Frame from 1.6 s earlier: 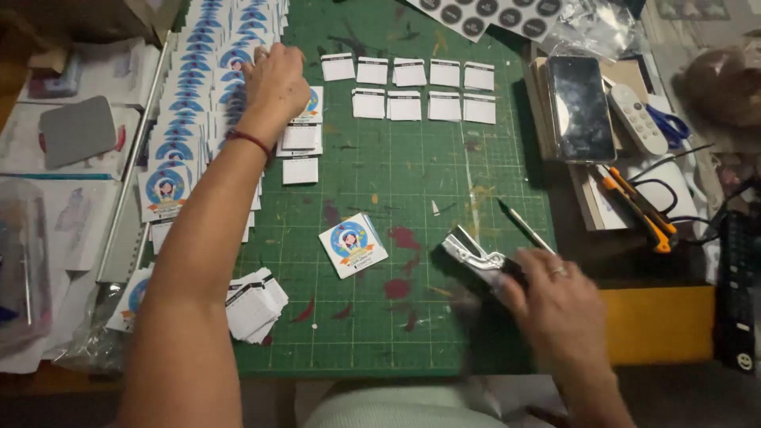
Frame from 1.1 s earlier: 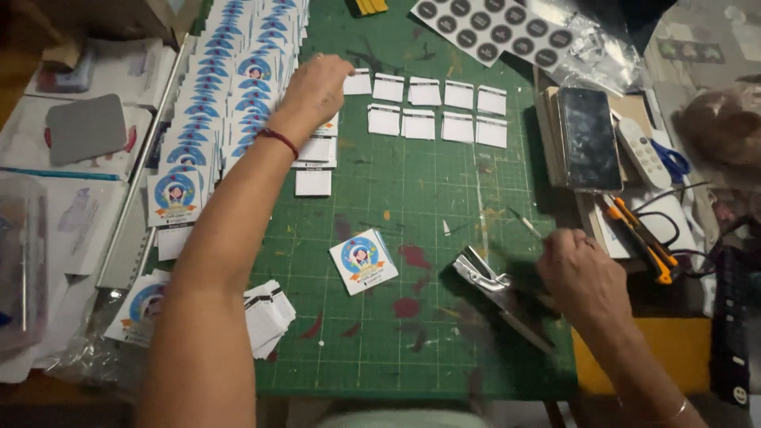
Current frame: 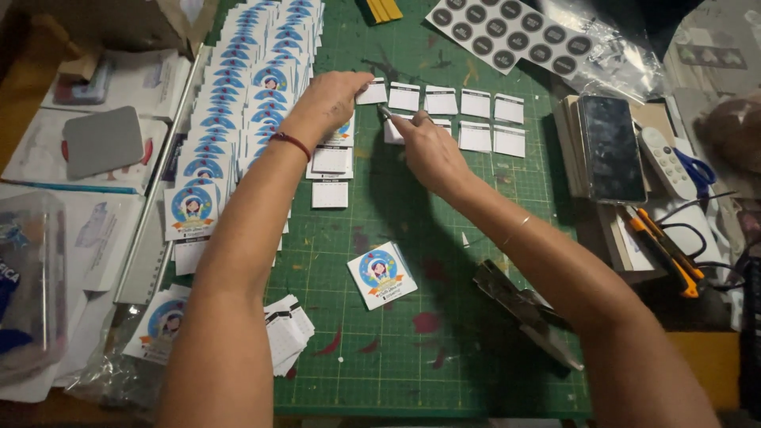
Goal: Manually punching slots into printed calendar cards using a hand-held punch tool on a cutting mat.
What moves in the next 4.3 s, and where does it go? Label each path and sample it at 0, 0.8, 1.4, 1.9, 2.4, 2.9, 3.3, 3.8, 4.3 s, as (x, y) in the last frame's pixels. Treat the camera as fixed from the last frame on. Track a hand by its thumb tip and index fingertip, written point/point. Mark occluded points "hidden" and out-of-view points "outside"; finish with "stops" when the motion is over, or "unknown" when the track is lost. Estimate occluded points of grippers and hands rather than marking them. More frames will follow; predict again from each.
silver craft knife: (395, 120) (422, 121) (527, 241) (540, 275) stops
small white calendar pad: (372, 92) (408, 162) (452, 249) (462, 349) (437, 358) (443, 353) (441, 352) (456, 344) (455, 344)
left hand: (348, 92)/(358, 101) (359, 86)/(356, 89) (446, 256)/(444, 258) (458, 399)/(471, 387) (421, 367)/(436, 356) (424, 364)/(434, 353) (423, 367)/(431, 356) (381, 321)/(356, 277) (376, 320)/(354, 283)
right hand: (414, 143)/(394, 116) (450, 138)/(436, 122) (553, 257)/(557, 264) (481, 346)/(466, 336) (462, 369)/(453, 358) (470, 365)/(456, 346) (468, 367)/(460, 358) (478, 366)/(477, 361) (481, 366)/(476, 361)

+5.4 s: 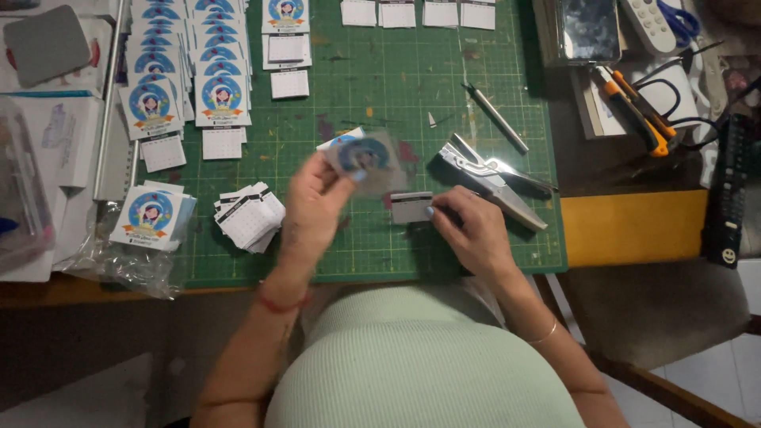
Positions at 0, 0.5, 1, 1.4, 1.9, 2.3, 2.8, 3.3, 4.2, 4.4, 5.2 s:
small white calendar pad: (411, 207) (412, 211) (410, 210) (411, 214) (414, 223) (413, 224) (414, 223) (417, 222) (418, 224) (422, 225) (421, 214)
card with blue cartoon logo: (364, 162) (324, 136) (325, 144) stops
card with blue cartoon logo: hidden (345, 161) (373, 160) (405, 179) (403, 185) (405, 182) (405, 177) (404, 176) (410, 179) (414, 177) (406, 164)
left hand: (365, 174)/(356, 155) (316, 155)/(292, 131) (365, 188)/(358, 160) (388, 195)/(379, 184) (395, 206)/(394, 188) (392, 197)/(390, 184) (393, 193)/(389, 180) (392, 193)/(387, 181) (396, 191)/(392, 180) (401, 195)/(398, 182) (414, 189)/(404, 207)
right hand: (432, 212)/(431, 209) (434, 214)/(431, 214) (432, 213)/(431, 213) (431, 218)/(428, 219) (433, 221)/(428, 222) (436, 222)/(432, 224) (432, 218)/(427, 223) (435, 217)/(428, 220) (434, 202)/(422, 206) (435, 200)/(426, 208) (429, 210)/(415, 217)

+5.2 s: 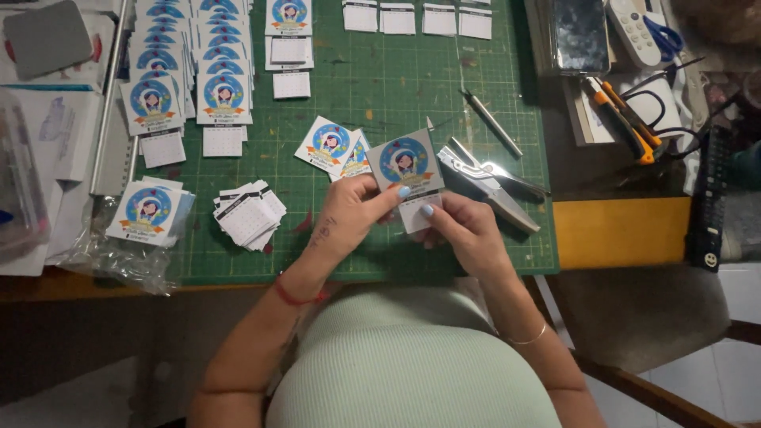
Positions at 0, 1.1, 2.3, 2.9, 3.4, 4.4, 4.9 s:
small white calendar pad: (421, 214) (420, 216) (419, 215) (431, 219) (432, 221) (409, 185) (401, 163)
card with blue cartoon logo: (405, 165) (404, 166) (404, 167) (418, 175) (419, 177) (394, 133) (377, 107)
left hand: (414, 189)/(403, 207) (409, 189)/(402, 197) (409, 189)/(401, 202) (415, 201)/(400, 216) (414, 201)/(407, 209) (388, 164)/(372, 189) (374, 144)/(366, 170)
right hand: (429, 210)/(415, 217) (428, 213)/(415, 216) (428, 210)/(415, 207) (443, 196)/(430, 196) (446, 199)/(432, 200) (478, 211)/(503, 168) (495, 209)/(497, 181)

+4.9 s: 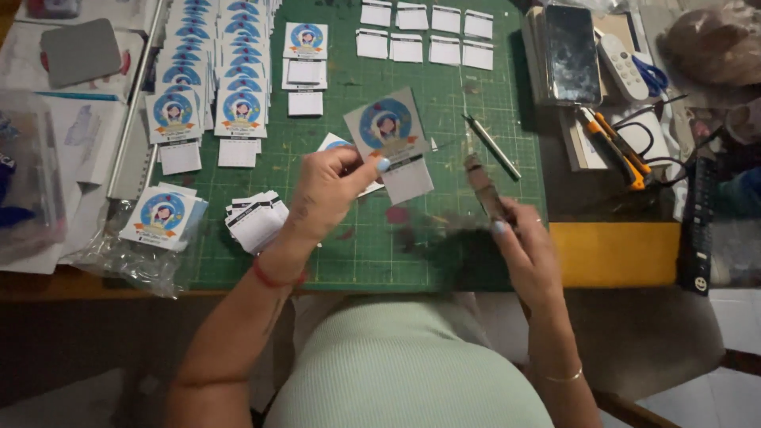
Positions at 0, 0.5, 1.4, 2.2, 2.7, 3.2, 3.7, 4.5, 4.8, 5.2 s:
silver plier stapler: (487, 197) (446, 227) (438, 202) (446, 204) (467, 204) (465, 188) (463, 196) (508, 199) (515, 187) (505, 197)
small white calendar pad: (408, 180) (416, 172) (419, 182) (432, 182) (453, 186) (454, 164) (451, 167) (306, 49) stops
card with blue cartoon logo: (388, 128) (388, 118) (401, 129) (417, 130) (440, 125) (456, 104) (436, 116) (311, 5) (314, 19) (314, 19)
left hand: (384, 161)/(375, 185) (388, 155)/(386, 173) (397, 161)/(392, 181) (411, 160)/(394, 189) (432, 168)/(416, 187) (483, 217)/(459, 202) (438, 151)/(416, 86) outside outside outside
right hand: (495, 227)/(497, 201) (455, 265)/(444, 235) (428, 243)/(426, 205) (426, 243)/(431, 226) (440, 238)/(446, 237) (443, 218)/(442, 216) (445, 228)/(455, 210) (490, 231)/(491, 221) (499, 217)/(520, 188) (499, 222)/(525, 188)

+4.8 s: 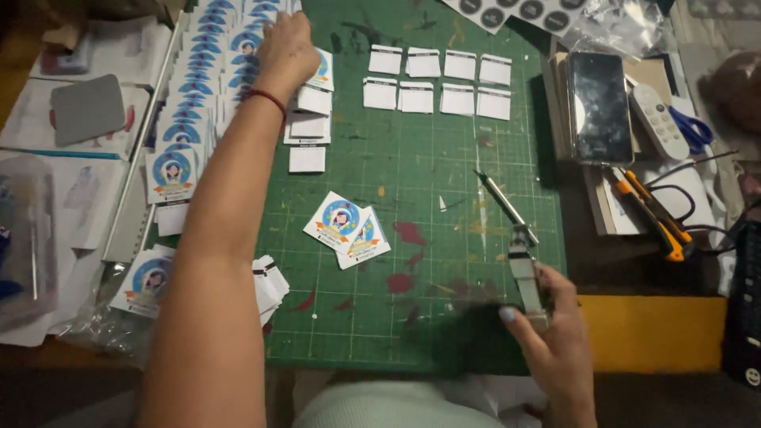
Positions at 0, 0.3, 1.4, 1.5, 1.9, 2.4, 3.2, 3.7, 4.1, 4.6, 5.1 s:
silver plier stapler: (526, 278) (515, 283) (537, 300) stops
silver craft knife: (508, 208) (508, 208) (498, 199) (494, 193) (448, 154) (406, 133) (406, 120) (470, 126) (457, 217) (440, 310) (445, 307)
small white calendar pad: (379, 94) (379, 94) (379, 94) (379, 94) (379, 94) (383, 98) (387, 94) (403, 164) (422, 244) (409, 308) (417, 308)
left hand: (300, 49)/(307, 32) (295, 48)/(299, 55) (356, 145)/(357, 124) (354, 123)/(351, 110) (355, 99)/(365, 102) (357, 98)/(370, 102) (373, 104)/(365, 106) (365, 92)/(372, 101) (413, 279)/(423, 268) (389, 318)/(401, 297) (394, 321)/(405, 306)
right hand: (506, 309)/(533, 271) (508, 306)/(539, 271) (507, 220)/(516, 208) (505, 208)/(515, 206) (460, 162)/(457, 153) (428, 154)/(410, 128) (421, 138)/(403, 113) (476, 143)/(461, 131) (443, 263)/(438, 266) (435, 326)/(432, 317) (441, 325)/(432, 314)

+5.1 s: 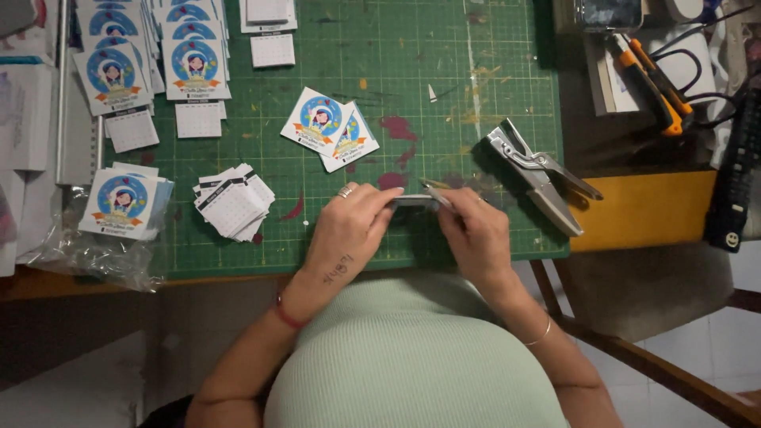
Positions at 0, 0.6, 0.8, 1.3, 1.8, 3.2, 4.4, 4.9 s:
silver craft knife: (442, 200) (440, 198) (440, 196) (458, 185) (444, 197) (456, 204) (462, 207) (480, 202)
small white calendar pad: (414, 200) (412, 200) (412, 201) (416, 202) (412, 202) (414, 203) (418, 201) (437, 198)
left hand: (391, 208)/(402, 192) (393, 210)/(402, 196) (392, 211)/(402, 196) (395, 206)/(399, 214) (389, 204)/(398, 197) (388, 207)/(396, 199) (393, 205)/(395, 202) (304, 109)/(317, 97)
right hand: (441, 209)/(431, 198) (439, 206)/(428, 199) (437, 204)/(427, 196) (438, 204)/(436, 207) (439, 206)/(433, 204) (447, 210)/(441, 195) (443, 210)/(441, 207) (459, 206)/(456, 212)

